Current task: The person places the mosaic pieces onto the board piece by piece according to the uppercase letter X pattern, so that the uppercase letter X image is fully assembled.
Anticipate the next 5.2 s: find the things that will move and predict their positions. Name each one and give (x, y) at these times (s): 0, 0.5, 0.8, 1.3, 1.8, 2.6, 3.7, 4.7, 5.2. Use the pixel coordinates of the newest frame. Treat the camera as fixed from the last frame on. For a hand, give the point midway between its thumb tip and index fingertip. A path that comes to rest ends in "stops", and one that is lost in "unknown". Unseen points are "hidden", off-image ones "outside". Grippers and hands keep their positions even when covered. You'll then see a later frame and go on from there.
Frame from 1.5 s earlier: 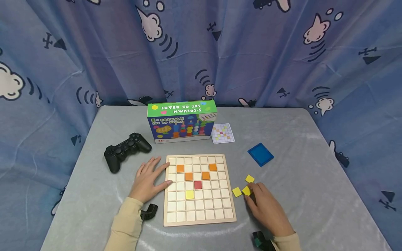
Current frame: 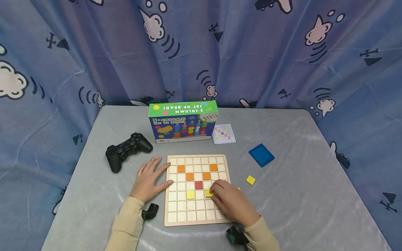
yellow square mosaic tile: (251, 180) (251, 180) (251, 180) (251, 180) (251, 180) (251, 181) (234, 180) (183, 205) (181, 207)
right hand: (217, 195) (216, 196) (216, 195) (216, 196) (218, 195) (255, 184) (242, 185) (192, 208) (189, 210)

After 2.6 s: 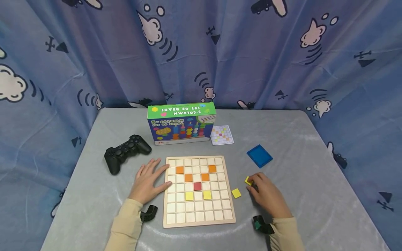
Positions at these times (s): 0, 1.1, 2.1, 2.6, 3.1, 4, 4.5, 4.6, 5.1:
yellow square mosaic tile: (249, 181) (233, 180) (181, 205) stops
right hand: (254, 185) (240, 186) (191, 208) (188, 211) (188, 210) (188, 209) (219, 187) (227, 185) (245, 190)

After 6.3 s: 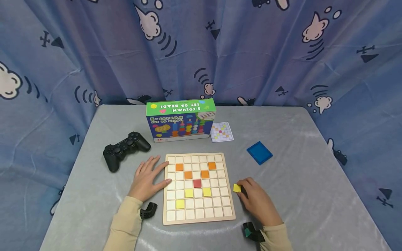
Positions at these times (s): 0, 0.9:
yellow square mosaic tile: (237, 188) (221, 200)
right hand: (244, 189) (229, 201)

